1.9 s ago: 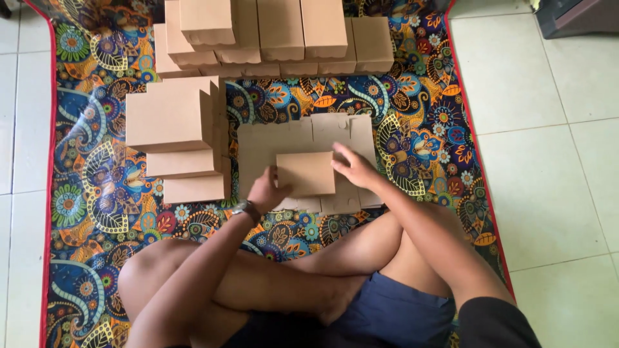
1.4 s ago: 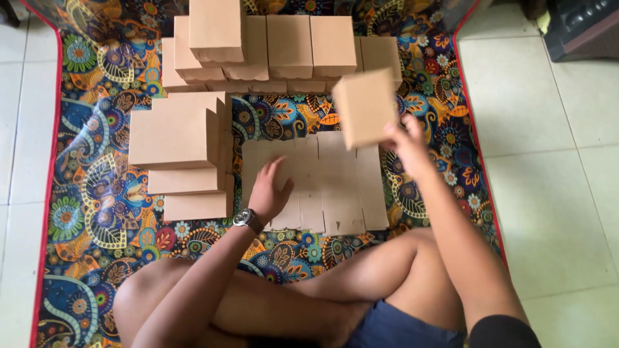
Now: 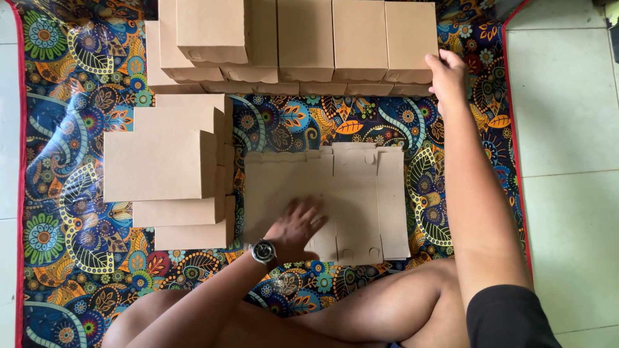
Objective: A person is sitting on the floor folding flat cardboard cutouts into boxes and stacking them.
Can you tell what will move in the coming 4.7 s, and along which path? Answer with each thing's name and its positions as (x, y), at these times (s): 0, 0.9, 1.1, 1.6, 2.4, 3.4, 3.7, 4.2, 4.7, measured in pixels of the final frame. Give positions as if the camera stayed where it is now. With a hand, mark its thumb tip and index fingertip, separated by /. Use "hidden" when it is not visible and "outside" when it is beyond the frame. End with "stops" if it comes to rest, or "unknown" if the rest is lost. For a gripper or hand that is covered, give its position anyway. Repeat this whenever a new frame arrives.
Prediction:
folded brown cardboard box: (411, 41) (418, 66) stops
cardboard box cutout with flaps: (325, 201) (325, 201) (315, 226) (318, 232) (397, 238) (324, 202) (324, 207) (317, 196) (319, 199)
left hand: (316, 259)/(327, 216) (316, 238)/(317, 237) (321, 262)/(315, 231) (337, 277)/(353, 256) (333, 287)/(343, 254) (296, 228)/(288, 214) (321, 227)/(311, 222) (299, 243)/(301, 219) (328, 247)/(331, 217)
right hand: (429, 55)/(432, 52) (357, 253)/(360, 250) (357, 245)/(361, 247) (356, 245)/(356, 246) (455, 233)/(447, 227) (371, 241)/(376, 210) (358, 251)/(342, 222) (353, 245)/(337, 224) (355, 235)/(345, 204)

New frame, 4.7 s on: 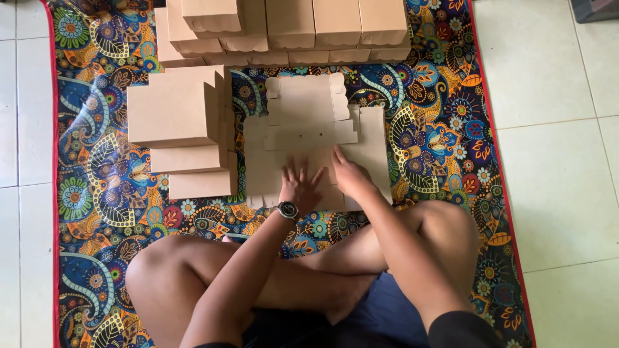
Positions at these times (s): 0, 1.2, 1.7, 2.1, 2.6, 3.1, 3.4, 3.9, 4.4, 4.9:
cardboard box cutout with flaps: (309, 138) (316, 139) (318, 138) (318, 148) (316, 160) (314, 159) (313, 162) (318, 189) stops
left hand: (322, 195)/(323, 167) (294, 182)/(294, 155) (317, 204)/(303, 207) (308, 179)/(296, 173) (286, 167)/(276, 153) (304, 176)/(298, 167) (301, 177)/(299, 169) (299, 188)/(298, 185) (302, 163)/(294, 162) (293, 159)/(293, 153)
right hand: (345, 180)/(335, 153) (311, 199)/(315, 181) (316, 198)/(315, 183) (339, 172)/(349, 158) (352, 164)/(348, 150) (337, 184)/(333, 161) (332, 174)/(330, 170) (354, 187)/(346, 177) (339, 168)/(327, 153) (336, 153)/(335, 147)

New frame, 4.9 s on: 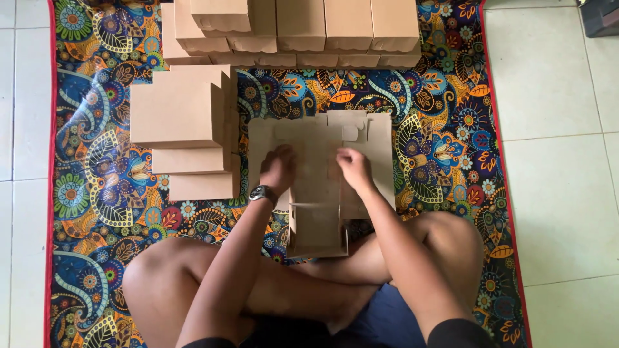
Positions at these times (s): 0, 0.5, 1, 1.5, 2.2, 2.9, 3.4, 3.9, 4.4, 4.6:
cardboard box cutout with flaps: (315, 189) (315, 186) (315, 185) (318, 164) (316, 164) (320, 157) (318, 153) (314, 153) (307, 147) (314, 154)
left hand: (295, 161)/(295, 155) (291, 162)/(292, 134) (291, 163)/(291, 139) (316, 193)/(316, 191) (300, 216)/(297, 210) (293, 194)/(299, 189) (297, 211)/(303, 181) (296, 209)/(299, 167) (301, 200)/(291, 173) (299, 200)/(290, 182)
right hand: (338, 157)/(337, 151) (334, 158)/(340, 135) (335, 160)/(339, 143) (344, 186)/(325, 178) (342, 228)/(339, 219) (344, 199)/(342, 189) (340, 200)/(330, 184) (334, 207)/(331, 196) (338, 193)/(332, 180) (338, 199)/(339, 185)

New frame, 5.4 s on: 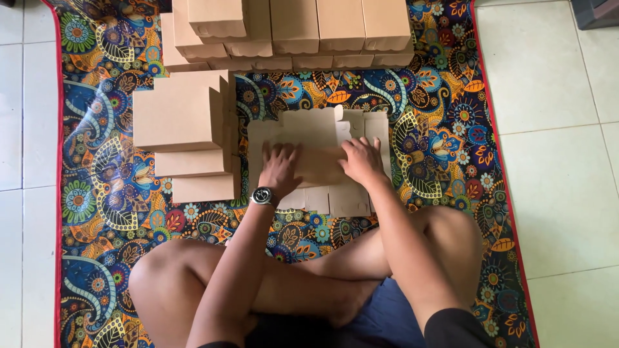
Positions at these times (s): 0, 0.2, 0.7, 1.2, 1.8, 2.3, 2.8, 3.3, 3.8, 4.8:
cardboard box cutout with flaps: (313, 152) (313, 154) (316, 156) (318, 158) (317, 182) (317, 182) (316, 190) (319, 169) (321, 173) (326, 173)
left hand: (299, 180)/(300, 144) (299, 173)/(299, 157) (303, 190)/(304, 151) (301, 185)/(306, 182) (288, 149)/(270, 130) (280, 132)/(284, 120) (288, 149)/(284, 133) (295, 141)/(294, 142) (298, 160)/(304, 157) (298, 155)/(310, 143)
right hand: (339, 162)/(344, 150) (335, 163)/(339, 155) (340, 181)/(334, 152) (357, 192)/(347, 185) (349, 145)/(357, 127) (353, 133)/(354, 120) (344, 145)/(348, 120) (348, 140)/(343, 142) (307, 150)/(302, 136) (389, 130)/(389, 126)

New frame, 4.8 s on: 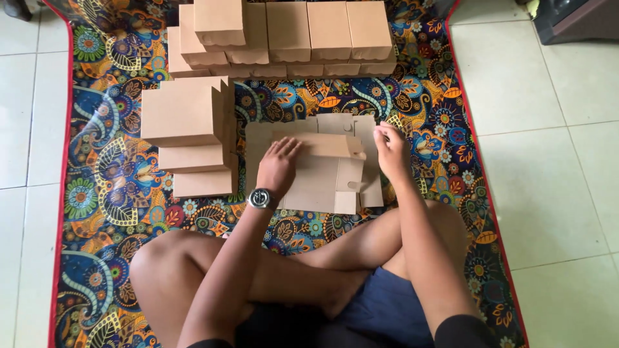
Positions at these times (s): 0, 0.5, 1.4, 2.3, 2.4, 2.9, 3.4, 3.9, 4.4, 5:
cardboard box cutout with flaps: (317, 172) (311, 192) (317, 198) (315, 164) (317, 164) (317, 154) (319, 150) stops
left hand: (291, 155)/(302, 144) (298, 210)/(306, 195) (299, 217)/(309, 209) (274, 188)/(269, 188) (277, 188)/(274, 191) (280, 177)/(278, 180) (299, 187)/(290, 176) stops
right hand: (375, 130)/(375, 128) (317, 177)/(315, 166) (333, 213)/(338, 188) (285, 233)/(283, 211) (286, 223)/(285, 212) (302, 200)/(295, 196) (304, 191)/(308, 188) stops

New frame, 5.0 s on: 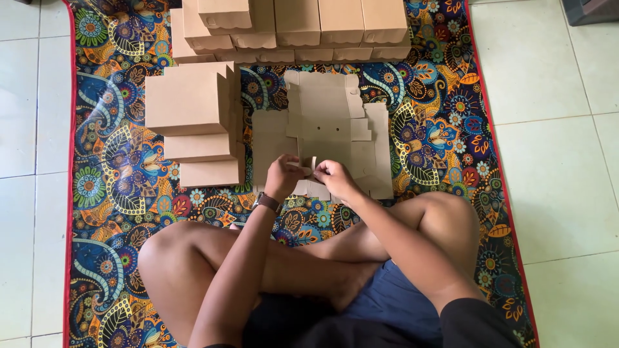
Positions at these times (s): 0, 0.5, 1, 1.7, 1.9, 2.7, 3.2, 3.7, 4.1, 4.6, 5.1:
cardboard box cutout with flaps: (328, 130) (327, 131) (327, 132) (326, 131) (317, 125) (311, 122) (309, 120) (305, 128) (304, 128) (310, 133) (337, 128)
left hand: (306, 174)/(299, 163) (307, 174)/(300, 164) (304, 173)/(306, 166) (299, 170)/(296, 159) (282, 160)/(275, 145) (317, 167)/(321, 162) (314, 168)/(319, 157) (310, 175)/(319, 154) (315, 180)/(318, 155) (293, 141)/(260, 137) (344, 190)/(339, 151)
right hand: (314, 173)/(313, 172) (311, 174)/(311, 172) (310, 177)/(309, 167) (335, 161)/(335, 152) (354, 158)/(373, 138) (332, 163)/(344, 143) (327, 161)/(331, 149) (320, 168)/(326, 160) (319, 176)/(326, 166) (350, 162)/(351, 146) (347, 124)/(352, 116)

